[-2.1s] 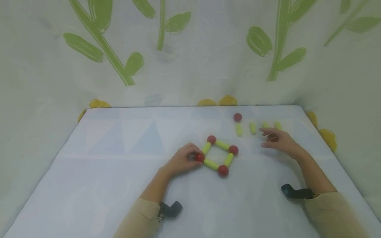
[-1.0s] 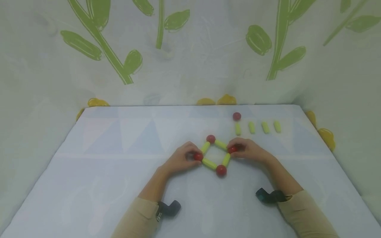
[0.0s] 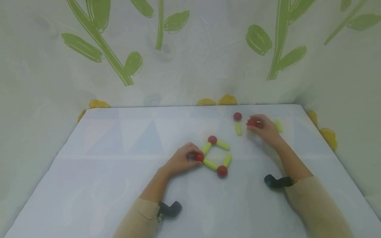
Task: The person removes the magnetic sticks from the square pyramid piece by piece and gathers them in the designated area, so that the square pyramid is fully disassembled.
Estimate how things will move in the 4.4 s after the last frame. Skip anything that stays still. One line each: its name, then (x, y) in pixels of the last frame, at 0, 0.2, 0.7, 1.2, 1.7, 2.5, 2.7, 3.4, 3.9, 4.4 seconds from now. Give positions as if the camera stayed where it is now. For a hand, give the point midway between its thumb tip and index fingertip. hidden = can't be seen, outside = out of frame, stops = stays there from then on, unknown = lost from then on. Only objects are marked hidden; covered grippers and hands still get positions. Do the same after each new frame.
yellow-green magnetic stick: (227, 161) (227, 161) (227, 161) (227, 161) (227, 161) (225, 162) (225, 165) (232, 163) (242, 163) (242, 152)
right hand: (248, 122) (250, 117) (250, 113) (249, 114) (256, 114) (225, 160) (222, 169) (226, 165) (234, 165) (239, 153)

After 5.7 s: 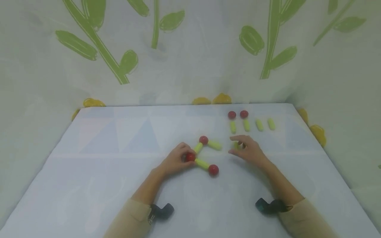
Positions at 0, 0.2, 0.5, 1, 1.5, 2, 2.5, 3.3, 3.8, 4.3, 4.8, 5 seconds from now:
red magnetic ball: (204, 140) (201, 142) (199, 143) (201, 143) (201, 143) (202, 143) (202, 143) (201, 143) (202, 143) (202, 143) (208, 145) (209, 147)
red magnetic ball: (213, 170) (210, 172) (209, 173) (209, 174) (210, 173) (210, 173) (210, 173) (210, 173) (210, 174) (210, 173) (207, 177) (206, 177)
yellow-green magnetic stick: (215, 145) (212, 147) (210, 148) (211, 147) (213, 146) (221, 151) (220, 150) (240, 144) (252, 143) stops
right hand: (229, 146) (216, 149) (204, 148) (206, 148) (209, 145) (214, 152) (215, 151) (236, 143) (250, 143) (251, 146) (248, 139) (236, 141)

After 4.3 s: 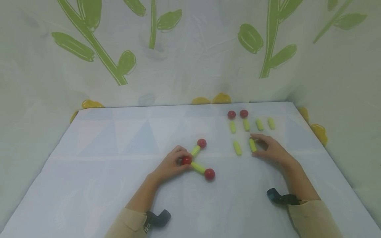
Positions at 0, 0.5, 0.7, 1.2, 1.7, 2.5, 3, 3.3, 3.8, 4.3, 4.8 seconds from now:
red magnetic ball: (202, 143) (207, 146) (208, 148) (211, 152) (211, 152) (226, 129) (249, 113) (255, 110) stops
red magnetic ball: (210, 174) (207, 178) (205, 178) (205, 181) (205, 182) (208, 177) stops
right hand: (251, 146) (248, 139) (236, 141) (208, 153) (205, 154) (223, 128) (247, 111) (254, 109) (256, 110) (255, 111) (259, 108)

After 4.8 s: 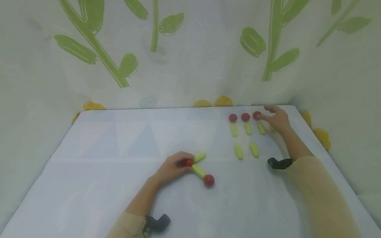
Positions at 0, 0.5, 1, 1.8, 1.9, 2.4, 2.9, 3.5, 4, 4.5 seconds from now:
red magnetic ball: (209, 180) (209, 179) (210, 177) (209, 177) (210, 177) (214, 171) (238, 154) (265, 130) (273, 115) (271, 115)
right hand: (261, 111) (249, 128) (226, 155) (205, 181) (205, 181) (209, 174) (236, 156) (264, 129) (273, 113) (271, 112)

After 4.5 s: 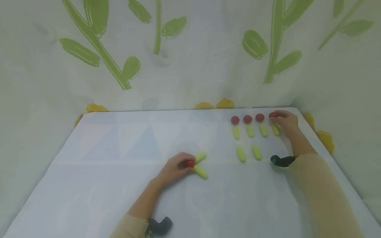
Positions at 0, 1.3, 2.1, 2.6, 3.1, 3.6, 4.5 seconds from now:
right hand: (273, 114) (273, 114) (270, 115) (271, 114) (273, 114) (273, 117) (211, 159)

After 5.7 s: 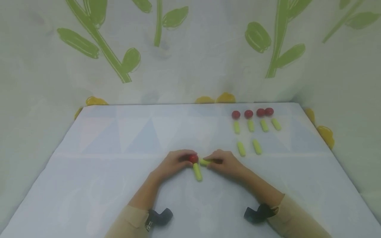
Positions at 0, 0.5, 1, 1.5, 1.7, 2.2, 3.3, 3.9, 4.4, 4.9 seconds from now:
yellow-green magnetic stick: (206, 163) (214, 168) (234, 165) (266, 147) (271, 145) stops
yellow-green magnetic stick: (198, 172) (199, 170) (200, 170) (200, 170) (200, 170) (201, 171) (204, 168) (204, 165) (202, 166) (209, 166)
right hand: (205, 163) (207, 171) (230, 166) (262, 149) (267, 146) (268, 146) (235, 147) (205, 164) (200, 167) (203, 167)

